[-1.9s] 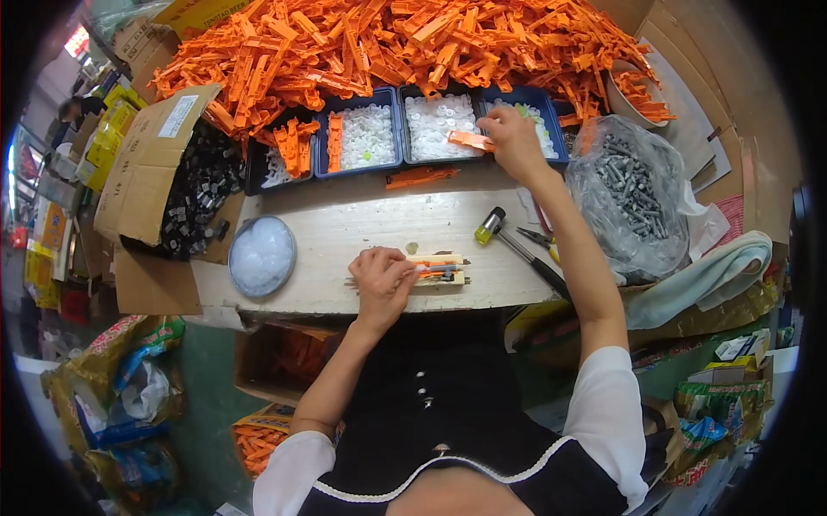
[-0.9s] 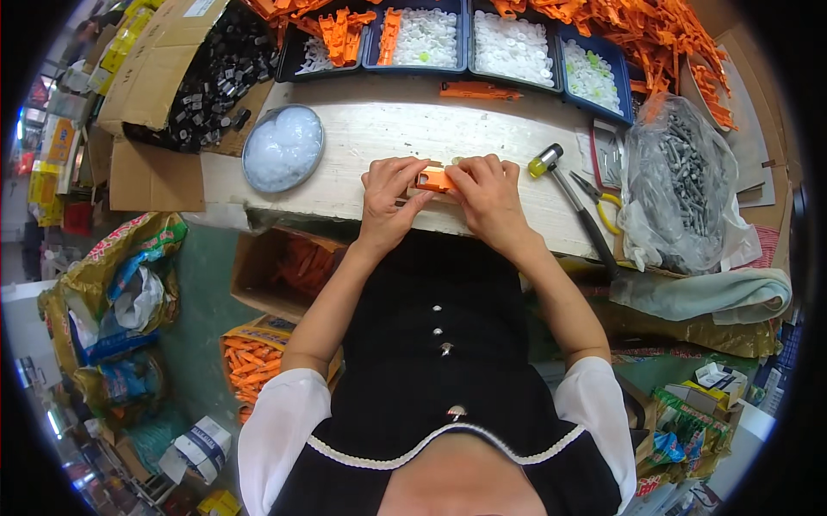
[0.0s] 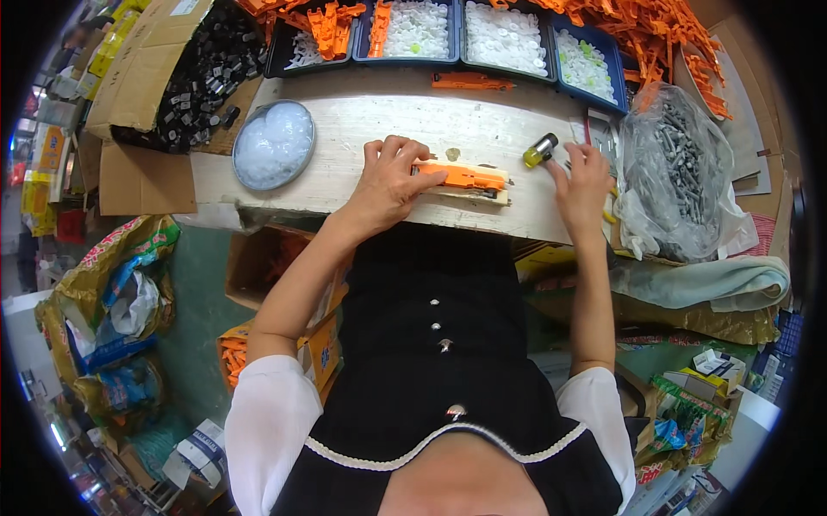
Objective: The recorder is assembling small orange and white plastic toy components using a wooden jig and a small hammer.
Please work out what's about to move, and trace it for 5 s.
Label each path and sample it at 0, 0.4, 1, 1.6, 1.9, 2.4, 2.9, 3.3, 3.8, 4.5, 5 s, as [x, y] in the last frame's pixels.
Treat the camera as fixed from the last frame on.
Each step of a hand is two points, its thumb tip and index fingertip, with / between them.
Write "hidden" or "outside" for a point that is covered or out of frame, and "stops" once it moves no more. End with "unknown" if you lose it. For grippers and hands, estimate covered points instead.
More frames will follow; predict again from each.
orange plastic cover shell: [461, 177] [465, 176] [468, 176] [468, 175] [465, 176] [469, 173] [457, 175] [453, 171] [476, 139] [465, 97] [465, 97]
small yellow-faced hammer: [563, 174] [539, 183] [518, 192] [535, 186] [514, 196] [482, 196] [488, 130] [482, 140] [554, 185] [560, 195] [565, 202]
orange plastic base shell: [379, 28] [379, 28] [379, 28] [379, 28] [379, 28] [379, 28] [379, 28] [379, 28] [379, 28] [388, 32] [429, 67]
left hand: [416, 183]/[447, 174] [408, 182]/[457, 179] [416, 180]/[454, 180] [421, 182]/[455, 177] [423, 180]/[457, 175] [423, 175]/[441, 145] [444, 204]/[452, 188] [461, 219]/[473, 203] [448, 146]/[463, 135] [283, 113]/[280, 107] [241, 115]/[232, 116]
right hand: [550, 168]/[558, 149] [536, 186]/[537, 173] [511, 196]/[517, 194] [518, 187]/[525, 178] [505, 195]/[513, 191] [482, 193]/[473, 181] [482, 129]/[482, 116] [476, 148]/[477, 142] [561, 162]/[562, 149] [393, 25]/[396, 26] [426, 62]/[427, 53]

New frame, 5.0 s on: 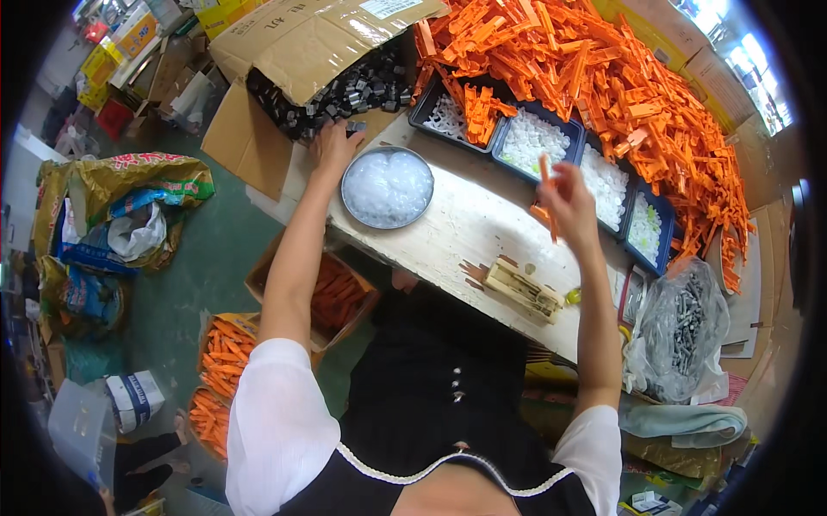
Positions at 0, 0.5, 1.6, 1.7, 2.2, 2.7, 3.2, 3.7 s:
orange plastic base shell: [548, 193] [538, 295] [518, 283] [522, 285] [522, 285] [528, 288] [519, 287] [519, 287]
small black and silver clip: hidden [345, 115] [476, 250] [492, 261] [491, 269] [489, 268] [471, 267] [471, 267]
left hand: [355, 134]/[345, 130] [371, 121]/[363, 122] [482, 266]/[487, 252] [498, 276]/[505, 264] [502, 270]/[498, 266] [499, 268]/[498, 262] [526, 143]/[516, 130] [518, 142]/[517, 138]
right hand: [546, 187]/[549, 179] [513, 300]/[518, 271] [533, 290]/[536, 277] [531, 293]/[534, 280] [527, 293]/[531, 281] [566, 285]/[566, 275] [636, 303]/[637, 295] [629, 298]/[628, 295]

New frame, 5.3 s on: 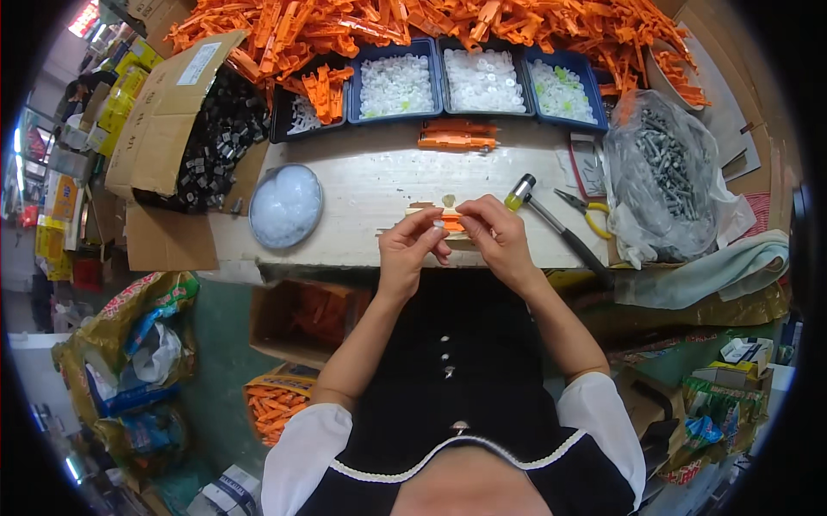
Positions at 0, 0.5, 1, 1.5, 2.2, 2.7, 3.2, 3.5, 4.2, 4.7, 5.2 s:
orange plastic base shell: [454, 223] [454, 223] [436, 229] [465, 222] [474, 226] stops
small white gear: [438, 224] [428, 208] [433, 226] hidden hidden hidden hidden hidden hidden hidden hidden
small white gear: hidden hidden hidden hidden hidden [481, 78] [490, 200] [472, 217] [458, 230] [448, 224] [457, 226]
thin metal pin: hidden hidden hidden hidden hidden hidden [505, 183] [475, 207] [459, 225] [450, 227] [458, 226]
left hand: [440, 229]/[443, 213] [427, 218]/[426, 202] [419, 223]/[418, 213] [433, 224]/[425, 214] [478, 85]/[473, 79] [480, 87]/[481, 85] [483, 199]/[485, 194] [465, 219]/[466, 214] [453, 238]/[454, 230] [441, 226]/[446, 222] [453, 232]/[456, 217]
right hand: [464, 220]/[462, 213] [450, 213]/[452, 209] [446, 223]/[444, 218] [515, 180]/[517, 174] [578, 158]/[578, 152] [583, 167]/[579, 160] [514, 180]/[512, 178] [479, 200]/[476, 199] [462, 217]/[460, 219] [457, 220]/[453, 213] [464, 223]/[464, 218]

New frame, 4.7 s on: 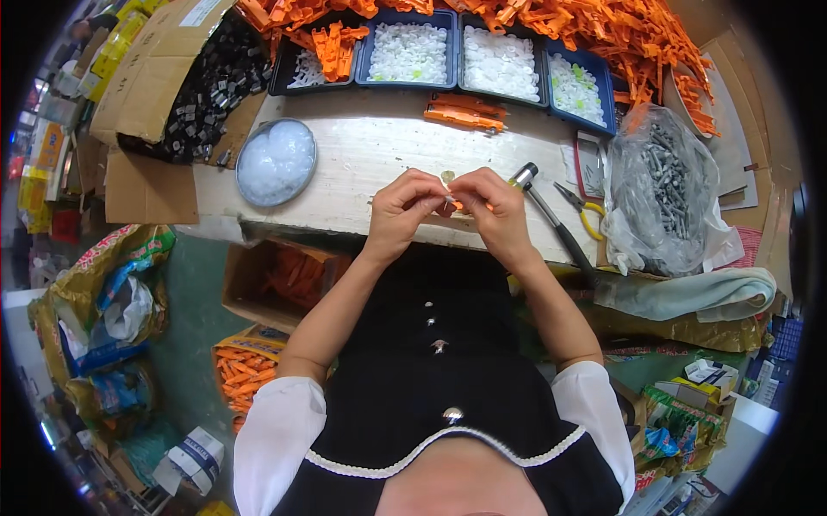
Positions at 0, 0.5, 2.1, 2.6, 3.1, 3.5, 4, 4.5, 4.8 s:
small light green gear: hidden hidden hidden hidden hidden [557, 93] [468, 190] [455, 188] [454, 185]
thin metal pin: hidden hidden hidden hidden hidden hidden [498, 182] [466, 179] [461, 180]
left hand: [441, 198]/[446, 195] [453, 206]/[458, 191] [480, 176]/[473, 165] [570, 105]/[567, 98] [566, 92]/[563, 86] [574, 98]/[569, 102] [466, 186]/[474, 178] [450, 190]/[455, 180] [449, 184]/[453, 179]
right hand: [458, 194]/[455, 187] [465, 198]/[466, 194] [598, 181]/[598, 177] [583, 175]/[586, 172] [586, 172]/[582, 167] [586, 177]/[583, 172] [508, 179]/[503, 176] [477, 173]/[470, 172] [468, 174]/[460, 177]

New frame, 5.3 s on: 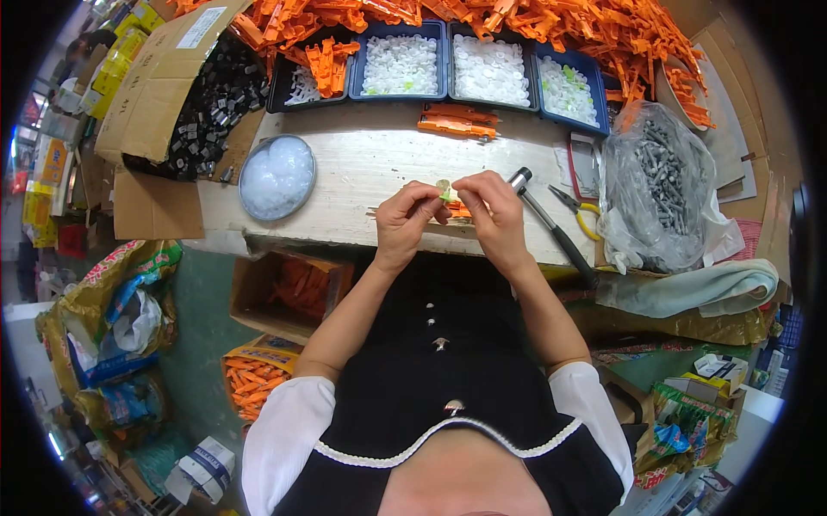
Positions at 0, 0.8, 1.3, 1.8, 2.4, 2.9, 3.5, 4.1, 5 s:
orange plastic base shell: [459, 209] [443, 205] [445, 206] [459, 209] [444, 209] stops
small light green gear: [447, 195] [443, 202] hidden hidden [433, 207] [433, 207] [433, 207] [433, 207] hidden
gray plastic plunger rod: hidden hidden hidden hidden hidden hidden [663, 188] [657, 176] [435, 199]
small white plastic fitting: hidden hidden hidden hidden hidden hidden [286, 72] [291, 195] [367, 191]
left hand: [439, 201]/[444, 195] [439, 213]/[439, 206] [437, 213]/[438, 206] [447, 209]/[447, 207] [306, 99]/[306, 94] [311, 85]/[309, 81] [287, 70]/[287, 66] [291, 195]/[287, 189] [364, 195]/[367, 188]
right hand: [460, 194]/[458, 191] [452, 209]/[456, 206] [460, 207]/[461, 206] [669, 187]/[672, 183] [667, 186]/[669, 183] [671, 192]/[675, 187] [659, 193]/[664, 187] [651, 175]/[655, 171] [446, 209]/[449, 195]

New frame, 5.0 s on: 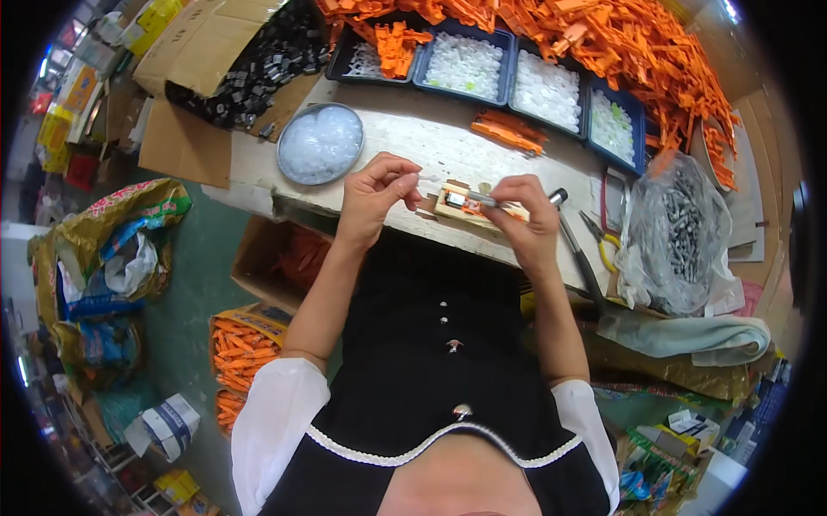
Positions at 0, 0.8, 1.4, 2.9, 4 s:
gray plastic plunger rod: [482, 199] [467, 203] [500, 215] [505, 220] [500, 223]
small white plastic fitting: [419, 175] [450, 198] [483, 207] [488, 216] [485, 216]
left hand: [414, 179]/[419, 173] [446, 196]/[450, 193] [481, 201]/[486, 201] [481, 218]/[481, 199] [478, 220]/[477, 219]
right hand: [490, 210]/[497, 198] [484, 212]/[486, 205] [511, 230]/[512, 216] [511, 228]/[515, 216] [582, 129]/[585, 117]

